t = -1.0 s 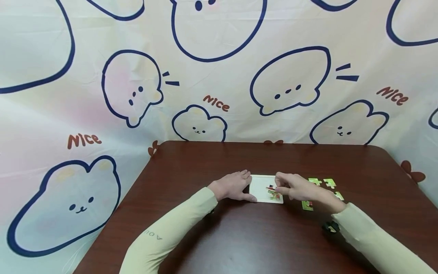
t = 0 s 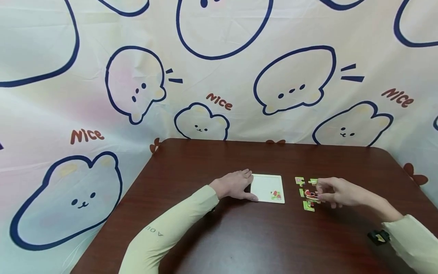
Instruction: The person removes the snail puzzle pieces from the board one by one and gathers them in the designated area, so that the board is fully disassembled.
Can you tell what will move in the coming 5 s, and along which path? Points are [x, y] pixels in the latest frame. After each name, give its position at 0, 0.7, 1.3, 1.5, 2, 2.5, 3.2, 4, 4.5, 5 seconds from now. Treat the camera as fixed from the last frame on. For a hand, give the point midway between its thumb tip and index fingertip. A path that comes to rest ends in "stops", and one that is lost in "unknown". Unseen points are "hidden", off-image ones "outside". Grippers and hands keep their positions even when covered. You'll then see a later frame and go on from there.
purple, red and green puzzle piece: [313, 198] [325, 206] stops
corner puzzle piece with red mushroom: [276, 195] [276, 195] [276, 195] [276, 195] [276, 195] [276, 195] [275, 195] [276, 194] [275, 193] [295, 190]
right hand: [315, 197] [323, 205] [320, 203] [315, 197] [297, 191] [278, 191] [273, 196] [273, 193] [272, 192] [292, 190]

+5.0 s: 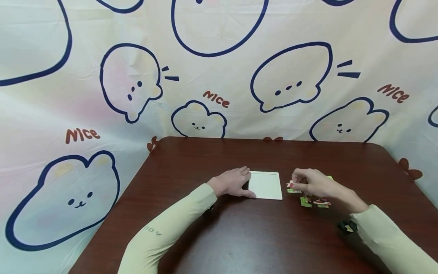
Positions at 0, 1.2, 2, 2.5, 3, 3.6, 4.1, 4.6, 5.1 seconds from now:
corner puzzle piece with red mushroom: [293, 187] [341, 204] [341, 204] [341, 205] hidden hidden hidden hidden hidden
right hand: [289, 187] [338, 202] [335, 202] [328, 193] [320, 204] [322, 207] [322, 204] stops

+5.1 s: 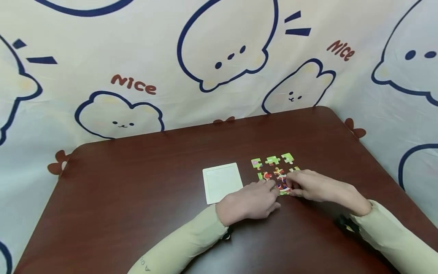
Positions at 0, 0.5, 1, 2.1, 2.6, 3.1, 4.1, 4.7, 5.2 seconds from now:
green and white edge puzzle piece: [294, 170] [294, 170] [294, 170] hidden hidden hidden [296, 172] [288, 176] [283, 175]
corner puzzle piece with red mushroom: hidden [302, 185] [295, 189] [293, 195] stops
left hand: [273, 201] [273, 201] [273, 202] [266, 191] [267, 193] stops
right hand: [286, 193] [298, 187] [294, 190] [279, 178] [269, 180] [271, 180] [292, 172] [287, 175] [282, 175]

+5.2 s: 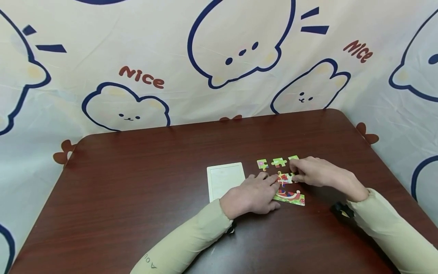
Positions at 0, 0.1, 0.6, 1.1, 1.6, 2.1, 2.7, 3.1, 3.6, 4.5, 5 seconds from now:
green corner puzzle piece: [293, 158] [293, 158] [293, 158] [293, 158] hidden hidden [284, 164] stops
green and red edge puzzle piece: [276, 177] [276, 177] [276, 177] [272, 179] [272, 179] [272, 179] [272, 179] [272, 179] [271, 180] [268, 174] [267, 174]
left hand: [276, 195] [276, 195] [275, 195] [270, 184] [263, 178] [264, 179] [264, 180] [264, 180] [266, 197] [270, 195] [270, 198]
right hand: [289, 178] [289, 178] [287, 180] [282, 168] [273, 165] [273, 166] [283, 167] [282, 169] [289, 182] [282, 178] [282, 183]

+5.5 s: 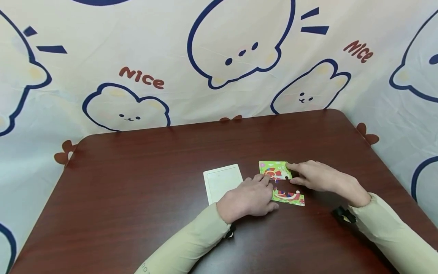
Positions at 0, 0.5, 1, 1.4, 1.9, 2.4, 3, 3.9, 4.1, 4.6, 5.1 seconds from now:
green corner puzzle piece with pink sun: [264, 165] [264, 166] [267, 172] [267, 172] [267, 172] [267, 172] [267, 172] [265, 179] [266, 184] stops
green edge puzzle piece with clouds: [273, 165] [273, 166] [277, 171] [278, 172] [278, 172] [278, 172] [278, 172] [276, 179] [277, 183] stops
green corner puzzle piece: [283, 165] [283, 166] [288, 171] [288, 173] [288, 173] [288, 173] [288, 173] [287, 179] [287, 182] [289, 187] [291, 190]
green and red edge puzzle piece: [267, 174] [267, 175] [270, 180] [270, 182] [270, 182] [270, 182] [270, 182] [267, 189] [268, 194] [269, 194] [264, 195]
red snail shell puzzle piece with tabs: [275, 174] [275, 175] [279, 181] [279, 182] [279, 182] [279, 182] [279, 182] [278, 190] [280, 194] [279, 196] [278, 198]
green and white edge puzzle piece: [286, 174] [286, 176] [290, 181] [289, 182] [289, 182] [289, 182] [289, 182] [289, 190] [291, 194] [291, 198] [290, 202]
green corner puzzle piece with grass: [276, 196] [276, 196] [280, 202] [279, 203] [271, 193] [268, 190] [268, 190] [267, 198] [268, 204] [268, 206] [264, 207]
purple, red and green puzzle piece: [287, 197] [287, 197] [292, 202] [288, 203] [281, 193] [279, 192] [279, 192] [280, 200] [281, 203] [279, 207] [276, 211]
corner puzzle piece with red mushroom: [299, 199] [299, 199] [305, 204] [299, 204] [292, 193] [290, 193] [290, 193] [291, 201] [293, 205] [291, 209] [290, 214]
left hand: [270, 198] [269, 200] [273, 205] [274, 205] [273, 216] [274, 213] [271, 216] [276, 225] [289, 237] [294, 249] [282, 251]
right hand: [284, 176] [285, 175] [292, 188] [295, 202] [292, 196] [289, 206] [285, 192] [284, 185] [278, 183] stops

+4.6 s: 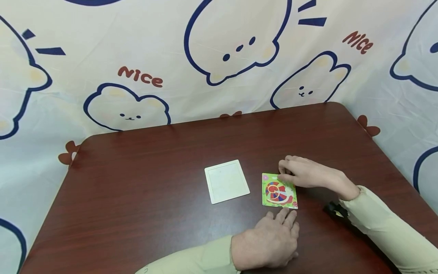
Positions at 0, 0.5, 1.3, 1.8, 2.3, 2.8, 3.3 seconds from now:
white puzzle board: [227, 181] [227, 181] [241, 198] [244, 199] [243, 197] [240, 195] [238, 196]
green corner puzzle piece with pink sun: [268, 179] [267, 179] [232, 174] [232, 177] [230, 181] [226, 183] [224, 184]
green edge puzzle piece with clouds: [277, 179] [278, 181] [243, 175] [243, 179] [241, 182] [237, 183] [237, 188]
green corner puzzle piece: [289, 182] [291, 185] [256, 177] [255, 181] [253, 186] [249, 185] [248, 189]
green and red edge puzzle piece: [268, 189] [264, 190] [228, 184] [228, 189] [227, 192] [224, 195] hidden
red snail shell puzzle piece with tabs: [279, 190] [278, 193] [243, 185] [242, 191] [240, 195] [237, 195] [238, 200]
green and white edge puzzle piece: [291, 192] [290, 196] [255, 185] [253, 192] [252, 197] [248, 194] [248, 197]
green corner puzzle piece with grass: [268, 200] [265, 202] [232, 192] [231, 200] [231, 203] [229, 207] hidden
purple, red and green puzzle piece: [280, 201] [277, 205] [244, 193] [243, 202] [241, 207] stops
corner puzzle piece with red mushroom: [292, 203] [290, 208] [256, 193] [254, 204] [252, 209] [248, 205] hidden
left hand: [295, 242] [282, 245] [225, 219] [229, 229] [231, 230] [232, 226] [231, 206]
right hand: [277, 180] [276, 180] [247, 176] [244, 178] [243, 183] [245, 221] [244, 225]

